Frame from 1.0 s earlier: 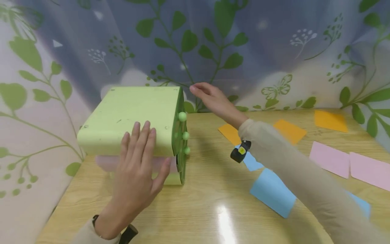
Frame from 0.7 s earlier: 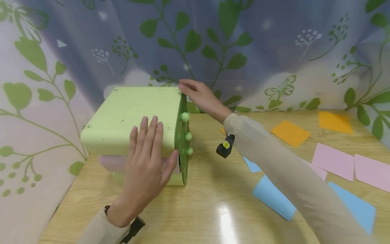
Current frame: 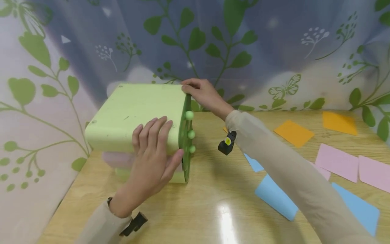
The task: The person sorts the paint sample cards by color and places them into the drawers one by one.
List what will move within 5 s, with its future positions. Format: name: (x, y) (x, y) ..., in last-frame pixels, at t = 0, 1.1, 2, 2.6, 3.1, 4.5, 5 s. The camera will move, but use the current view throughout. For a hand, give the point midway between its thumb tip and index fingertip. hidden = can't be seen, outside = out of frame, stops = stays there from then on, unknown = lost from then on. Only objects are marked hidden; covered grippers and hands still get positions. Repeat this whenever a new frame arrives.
light green drawer cabinet: (141, 130) (174, 117) (187, 111) stops
dark green drawer with round knob: (186, 118) (189, 123) (182, 122) (183, 122) (184, 121) (185, 121) (184, 139)
left hand: (178, 135) (162, 115) (161, 98) (161, 97) (159, 98) (181, 90) (181, 90)
right hand: (182, 87) (212, 99) (215, 117) (217, 117) (230, 124) (185, 124) (183, 145)

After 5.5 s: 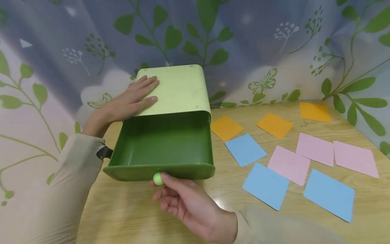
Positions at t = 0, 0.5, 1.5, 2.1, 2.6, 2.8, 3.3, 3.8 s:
right hand: (159, 174) (164, 181) (275, 163) (283, 160) (286, 159) (287, 160) (286, 161) (292, 149)

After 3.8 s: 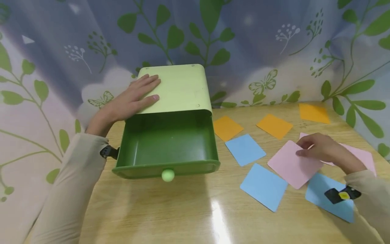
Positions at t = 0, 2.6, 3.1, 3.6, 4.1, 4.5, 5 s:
pink paint sample card: (295, 164) (180, 148) stops
pink paint sample card: (316, 148) (314, 149) (304, 144) (293, 138) (281, 132) (261, 131) (236, 132)
right hand: (292, 149) (311, 147) unknown

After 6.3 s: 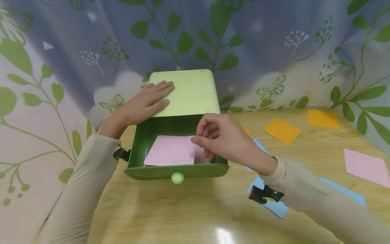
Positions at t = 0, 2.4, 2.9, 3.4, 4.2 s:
pink paint sample card: (367, 167) (366, 167) (353, 164) (341, 162) (308, 146)
right hand: (199, 138) (354, 160) unknown

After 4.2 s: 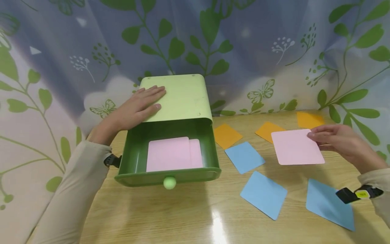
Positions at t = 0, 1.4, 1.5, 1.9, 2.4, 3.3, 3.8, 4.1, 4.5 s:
dark green drawer with round knob: (169, 163) (169, 163) (169, 163) (169, 163) (169, 163) (169, 163) (168, 152) (170, 141) (171, 130)
pink paint sample card: (297, 147) (219, 142) (212, 141) (183, 153) (183, 153) (183, 153) (183, 153) (183, 153) hidden
right hand: (301, 135) (233, 125) (227, 125) (207, 129) (200, 169) (172, 195) (169, 178) (171, 160) (172, 144)

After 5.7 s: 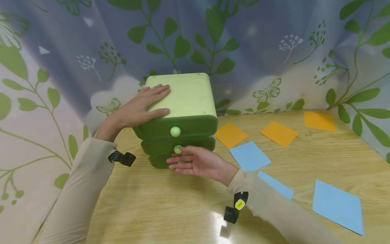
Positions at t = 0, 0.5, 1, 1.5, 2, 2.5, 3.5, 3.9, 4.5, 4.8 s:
dark green drawer with round knob: (178, 146) (178, 146) (178, 146) (177, 156) (177, 168) (179, 171) stops
blue paint sample card: (275, 186) (275, 186) (275, 186) (275, 186) (275, 186) (275, 186) (267, 195) (265, 168) (239, 150) (228, 152)
right hand: (179, 150) (176, 154) (177, 149) (177, 162) (176, 180) (192, 197) (268, 183) (275, 162) (256, 146) (245, 149)

